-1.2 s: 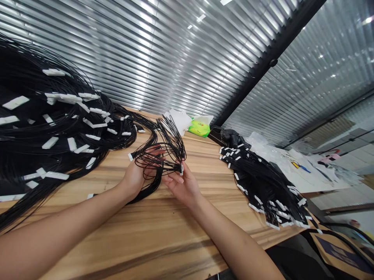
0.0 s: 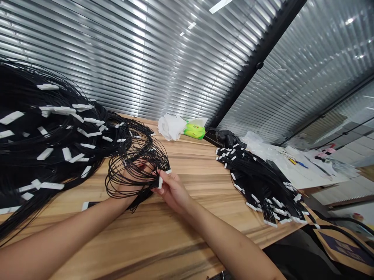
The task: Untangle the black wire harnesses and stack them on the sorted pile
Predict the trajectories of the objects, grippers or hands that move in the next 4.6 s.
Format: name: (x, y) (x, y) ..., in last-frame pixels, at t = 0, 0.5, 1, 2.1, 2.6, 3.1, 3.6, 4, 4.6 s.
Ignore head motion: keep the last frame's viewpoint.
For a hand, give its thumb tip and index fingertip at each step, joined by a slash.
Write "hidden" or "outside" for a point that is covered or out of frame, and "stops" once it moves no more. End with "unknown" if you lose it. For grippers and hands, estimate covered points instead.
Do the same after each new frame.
black wire harness with white connectors: (138, 165) (142, 163) (171, 146) (172, 146) (172, 148) (171, 148) (168, 147) (169, 146) (166, 147)
left hand: (155, 162)/(153, 165) (162, 170)/(157, 168) (159, 162)/(164, 164) (161, 165)/(162, 168) (160, 164)/(159, 164) unknown
right hand: (160, 170)/(155, 175) (158, 174)/(153, 178) (176, 161)/(171, 161) (177, 159)/(172, 163) (177, 160)/(172, 164) (174, 161)/(169, 161) (168, 164)/(165, 161) (172, 163)/(168, 161) (174, 160)/(171, 159)

